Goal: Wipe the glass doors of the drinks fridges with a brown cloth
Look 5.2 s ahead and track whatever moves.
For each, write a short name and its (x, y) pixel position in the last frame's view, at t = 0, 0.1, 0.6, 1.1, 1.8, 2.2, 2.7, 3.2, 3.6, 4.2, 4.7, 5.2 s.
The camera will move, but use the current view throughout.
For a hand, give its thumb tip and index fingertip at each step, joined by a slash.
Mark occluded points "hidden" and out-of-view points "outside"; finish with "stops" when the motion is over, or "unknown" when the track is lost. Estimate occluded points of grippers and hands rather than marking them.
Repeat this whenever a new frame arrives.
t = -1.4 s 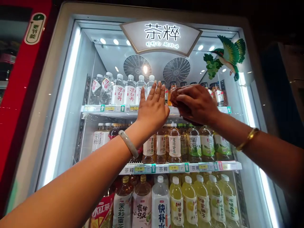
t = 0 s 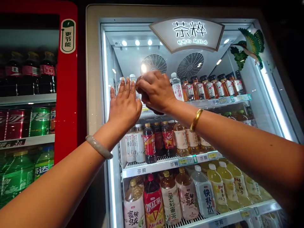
brown cloth: (146, 96) (150, 98) (136, 103) (134, 106) (131, 117) (151, 118) (176, 116) (195, 115) (213, 114) (229, 118) (248, 117) (270, 117)
left hand: (139, 100)/(134, 81) (135, 103)/(131, 84) (123, 112)/(118, 93) (120, 124)/(114, 103) (129, 139)/(122, 117) (145, 142)/(137, 120) (165, 141)/(159, 119) (183, 137)/(180, 116) (199, 136)/(195, 116) (224, 131)/(221, 112) (244, 128)/(240, 108) (263, 128)/(256, 109)
right hand: (145, 90)/(142, 85) (146, 94)/(141, 90) (136, 101)/(129, 96) (132, 107)/(125, 102) (134, 121)/(128, 114) (154, 125)/(147, 120) (175, 122)/(171, 115) (195, 120)/(192, 114) (209, 118)/(208, 112) (227, 122)/(225, 116) (246, 119)/(245, 113) (265, 120)/(267, 114)

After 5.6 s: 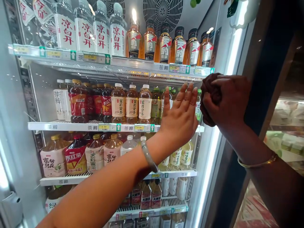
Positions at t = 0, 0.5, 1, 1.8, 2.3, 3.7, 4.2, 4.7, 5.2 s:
brown cloth: (211, 96) (210, 112) (205, 125) (190, 140) (168, 142) (91, 147) (61, 146) (42, 149) (32, 157)
left hand: (194, 114)/(198, 90) (195, 134)/(198, 111) (192, 139)/(191, 119) (162, 145)/(161, 124) (143, 145)/(139, 125) (62, 160)/(46, 136) (32, 161)/(14, 138) (11, 174)/outside (4, 185)/outside
right hand: (202, 98)/(209, 87) (202, 116)/(208, 106) (197, 130)/(203, 121) (181, 141)/(189, 137) (159, 144)/(166, 139) (80, 158)/(75, 155) (49, 161)/(38, 155) (26, 166)/(12, 161) (15, 178)/(4, 172)

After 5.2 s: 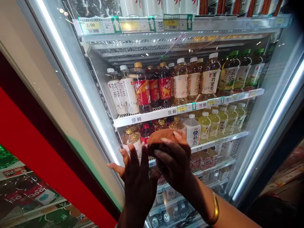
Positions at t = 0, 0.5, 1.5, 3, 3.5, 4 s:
brown cloth: (161, 141) (173, 144) (183, 144) (205, 138) (214, 127) (230, 124)
left hand: (153, 167)/(143, 150) (156, 171)/(148, 158) (170, 164)/(167, 152) unknown
right hand: (161, 159)/(157, 156) (171, 159)/(169, 157) (182, 158)/(179, 155) (206, 147)/(205, 148) (213, 140)/(214, 137) (229, 135)/(231, 132)

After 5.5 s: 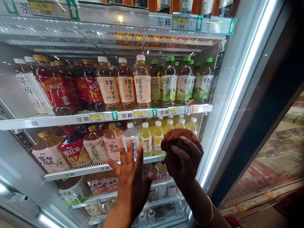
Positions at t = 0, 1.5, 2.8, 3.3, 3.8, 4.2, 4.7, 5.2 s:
brown cloth: (178, 141) (207, 160) (169, 161) (141, 170) (113, 176) (90, 181) (58, 189) (51, 196)
left hand: (147, 166)/(140, 149) (197, 178)/(187, 154) (151, 183)/(138, 163) (107, 198)/(98, 172) (70, 210)/(62, 180) (40, 217)/(35, 188) (11, 223)/outside (9, 225)/outside
right hand: (168, 152)/(169, 152) (195, 161)/(203, 161) (160, 172)/(162, 174) (130, 180)/(131, 182) unknown

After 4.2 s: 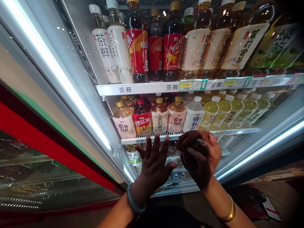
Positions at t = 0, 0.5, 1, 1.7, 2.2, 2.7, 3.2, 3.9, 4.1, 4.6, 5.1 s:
brown cloth: (191, 142) (167, 146) (157, 151) (142, 156) (146, 152) (157, 151) (177, 147) (222, 144) (224, 142) (250, 137) (271, 135)
left hand: (174, 164)/(167, 141) (145, 166)/(137, 147) (133, 168)/(125, 153) (133, 172)/(124, 159) (134, 165)/(126, 158) (143, 163)/(136, 155) (162, 163)/(159, 154) (199, 154)/(207, 143) (210, 153)/(219, 142) (232, 152)/(246, 140) (248, 149)/(266, 137)
right hand: (183, 152)/(184, 151) (161, 158)/(157, 159) (149, 163)/(144, 164) (138, 168)/(130, 170) (145, 164)/(138, 166) (155, 162)/(150, 163) (174, 158)/(171, 159) (217, 153)/(216, 152) (222, 152)/(222, 153) (247, 147)/(251, 146) (263, 143)/(270, 144)

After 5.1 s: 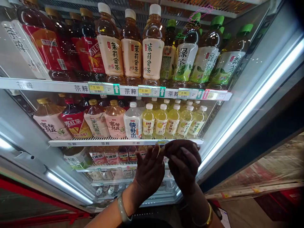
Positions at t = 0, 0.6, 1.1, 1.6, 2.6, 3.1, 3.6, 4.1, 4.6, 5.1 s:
brown cloth: (180, 150) (207, 150) (211, 156) (200, 156) (165, 157) (139, 162) (100, 168) (66, 170) (42, 171) (10, 169)
left hand: (160, 163)/(163, 152) (177, 163)/(184, 152) (181, 167)/(192, 156) (169, 170)/(177, 159) (137, 170)/(137, 157) (109, 173)/(103, 160) (79, 177)/(64, 166) (48, 177)/(22, 168) (30, 179)/outside (16, 176)/outside
right hand: (173, 159)/(171, 160) (197, 155)/(202, 154) (199, 158)/(206, 157) (191, 162)/(195, 160) (157, 168)/(156, 169) (132, 173)/(126, 173) (94, 180)/(85, 177) (60, 182)/(46, 182) (33, 186)/(19, 184) (1, 185)/outside

